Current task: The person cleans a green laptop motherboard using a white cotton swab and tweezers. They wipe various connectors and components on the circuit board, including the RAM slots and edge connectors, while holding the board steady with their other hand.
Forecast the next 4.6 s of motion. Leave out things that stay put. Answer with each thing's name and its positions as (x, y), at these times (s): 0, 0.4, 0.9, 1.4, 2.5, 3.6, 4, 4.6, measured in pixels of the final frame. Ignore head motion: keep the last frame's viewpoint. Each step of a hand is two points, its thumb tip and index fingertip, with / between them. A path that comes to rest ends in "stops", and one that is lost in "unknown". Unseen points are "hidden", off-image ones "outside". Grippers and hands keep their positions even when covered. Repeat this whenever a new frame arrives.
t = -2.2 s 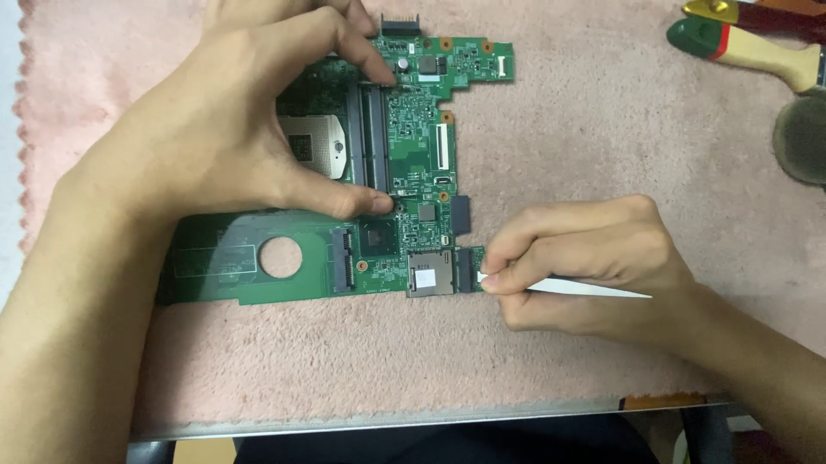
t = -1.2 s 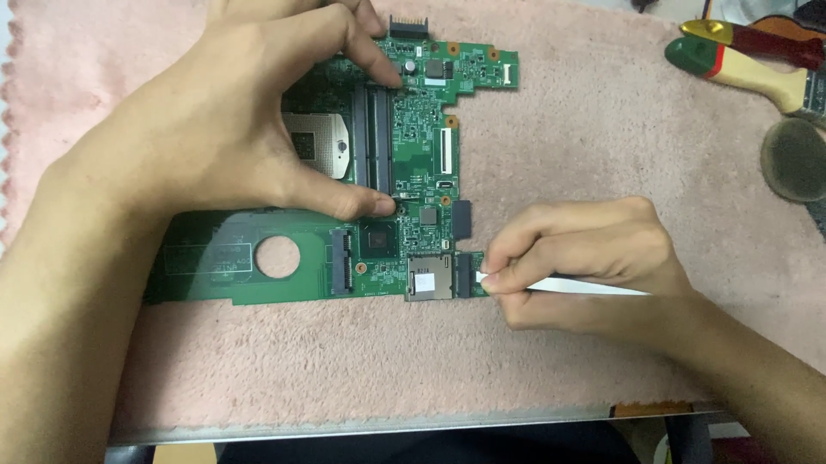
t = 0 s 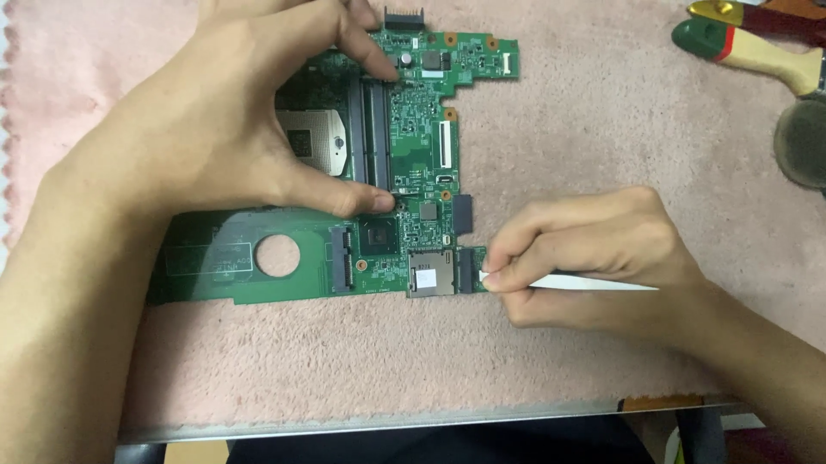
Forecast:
metal tweezers: (568, 282) (568, 290) (570, 293) (650, 245) (570, 270) (572, 270) (575, 275) (584, 269)
right hand: (485, 282)/(491, 293) (485, 287)/(490, 299) (493, 303)/(490, 300) (584, 267)/(572, 246) (490, 276)/(492, 270) (496, 260)/(533, 282) (494, 264)/(505, 267) (507, 281)/(519, 280)

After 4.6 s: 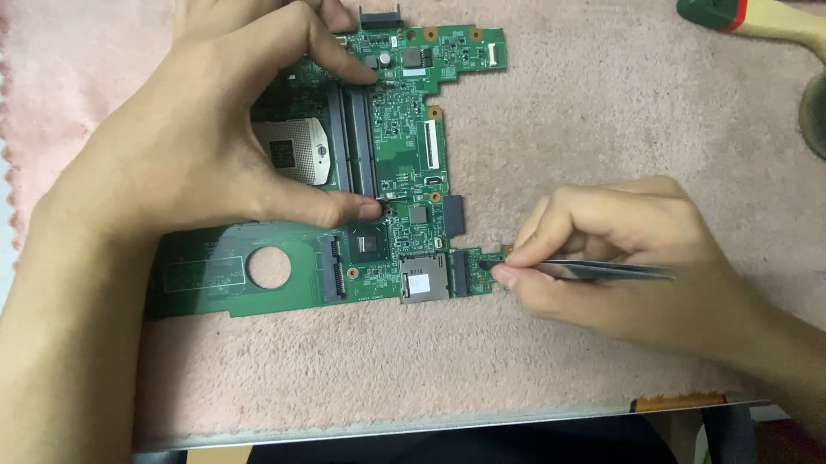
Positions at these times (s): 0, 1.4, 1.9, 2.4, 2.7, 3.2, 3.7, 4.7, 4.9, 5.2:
metal tweezers: (581, 269) (567, 265) (565, 268) (565, 266) (563, 267) (567, 264) (594, 263) (472, 281) stops
left hand: (369, 227)/(356, 87) (366, 222)/(356, 88) (366, 221)/(357, 83) (375, 216)/(358, 84) (374, 217)/(356, 85) (377, 217)/(351, 86) (372, 223)/(327, 96) (371, 220)/(333, 95) (372, 219)/(335, 92) (373, 219)/(338, 87)
right hand: (501, 285)/(512, 283) (491, 262)/(553, 299) (492, 262)/(557, 300) (489, 261)/(552, 296) (486, 260)/(552, 296) (492, 253)/(553, 294) (525, 282)/(506, 268) (434, 289)/(436, 272) (434, 294)/(435, 273) (437, 296)/(431, 276)

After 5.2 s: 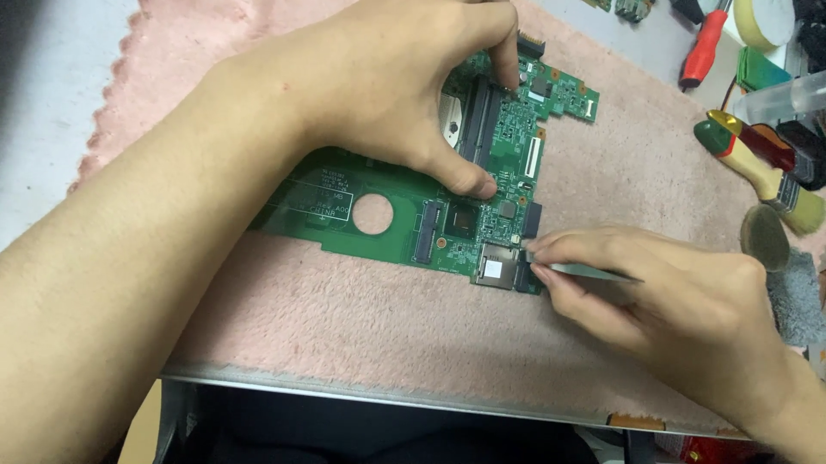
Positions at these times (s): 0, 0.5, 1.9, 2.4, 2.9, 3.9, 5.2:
metal tweezers: (586, 271) (585, 282) (582, 294) (580, 304) (582, 303) (588, 307) (503, 272)
right hand: (541, 275)/(543, 256) (543, 283)/(536, 267) (539, 308)/(535, 286) (535, 315)/(535, 295) (537, 311)/(534, 288) (545, 318)/(539, 300) (466, 279)/(471, 273)

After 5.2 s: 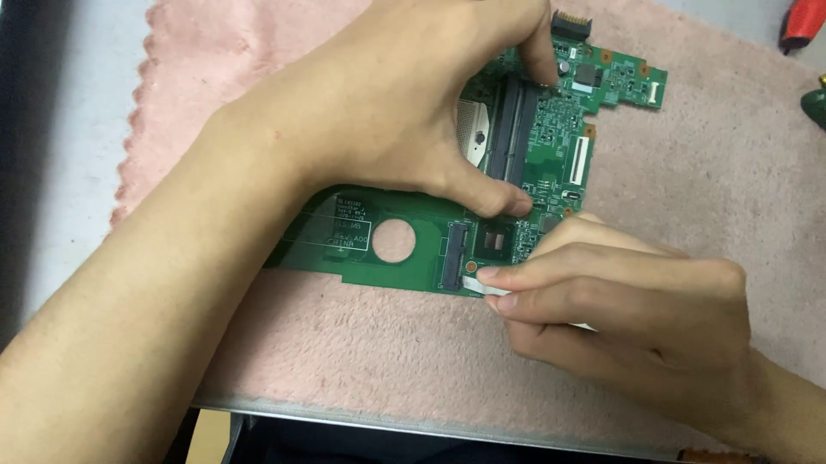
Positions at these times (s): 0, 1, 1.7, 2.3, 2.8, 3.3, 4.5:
metal tweezers: (536, 307) (535, 299) (632, 272) (605, 297) (568, 321) (580, 334) (555, 322)
left hand: (511, 208)/(533, 77) (507, 207)/(530, 77) (511, 225)/(537, 86) (511, 225)/(531, 87) (515, 229)/(531, 91) (513, 228)/(534, 88) (515, 203)/(526, 81)
right hand: (494, 313)/(498, 308) (494, 308)/(498, 302) (558, 291)/(636, 258) (509, 307)/(519, 302) (476, 303)/(488, 315) (481, 313)/(510, 309) (484, 295)/(559, 320)

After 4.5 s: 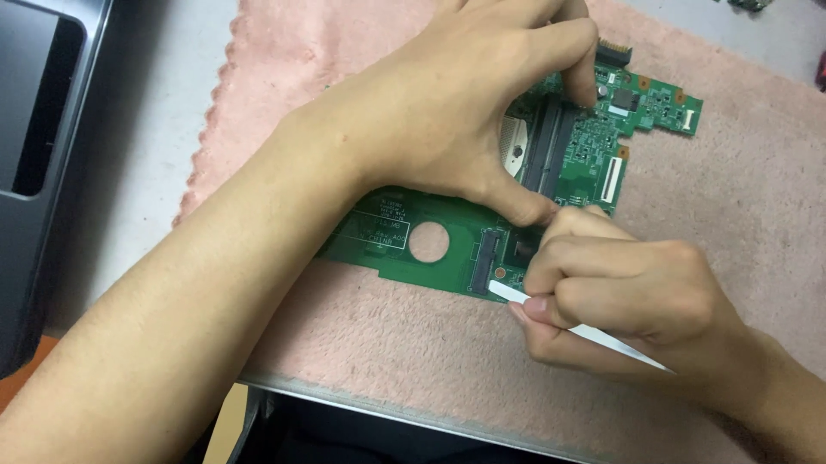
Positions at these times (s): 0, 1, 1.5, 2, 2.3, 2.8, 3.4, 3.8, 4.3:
metal tweezers: (581, 329) (589, 318) (592, 312) (585, 300) (585, 302) (585, 305) (584, 303) (584, 308) (579, 308)
left hand: (547, 215)/(568, 102) (582, 108)/(576, 107) (590, 97)/(582, 99) (584, 98)/(570, 98) stops
right hand: (513, 299)/(585, 327) (517, 292)/(584, 311) (522, 275)/(594, 300) (523, 264)/(589, 292) (523, 271)/(586, 291) (519, 273)/(589, 297) (519, 267)/(586, 292) (519, 276)/(594, 296) (516, 275)/(594, 295)

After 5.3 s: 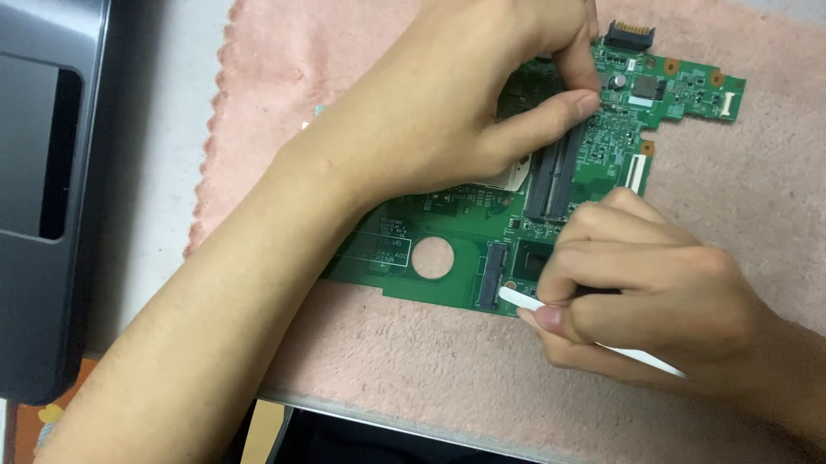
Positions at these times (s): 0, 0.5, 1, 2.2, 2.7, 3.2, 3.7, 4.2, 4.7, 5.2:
metal tweezers: (595, 336) (596, 336) (599, 346) (592, 347) (644, 316) (612, 306) (608, 305) (615, 301) stops
left hand: (588, 99)/(576, 99) (589, 99)/(575, 99) (593, 101)/(578, 98) (596, 106)/(574, 101) (597, 107)/(583, 101) stops
right hand: (523, 300)/(606, 329) (522, 302)/(598, 325) (523, 308)/(593, 330) (522, 316)/(604, 340) (556, 310)/(595, 313) (524, 291)/(560, 303) (525, 296)/(548, 299) (528, 294)/(544, 292) (535, 288)/(554, 288) (529, 290)/(547, 286)

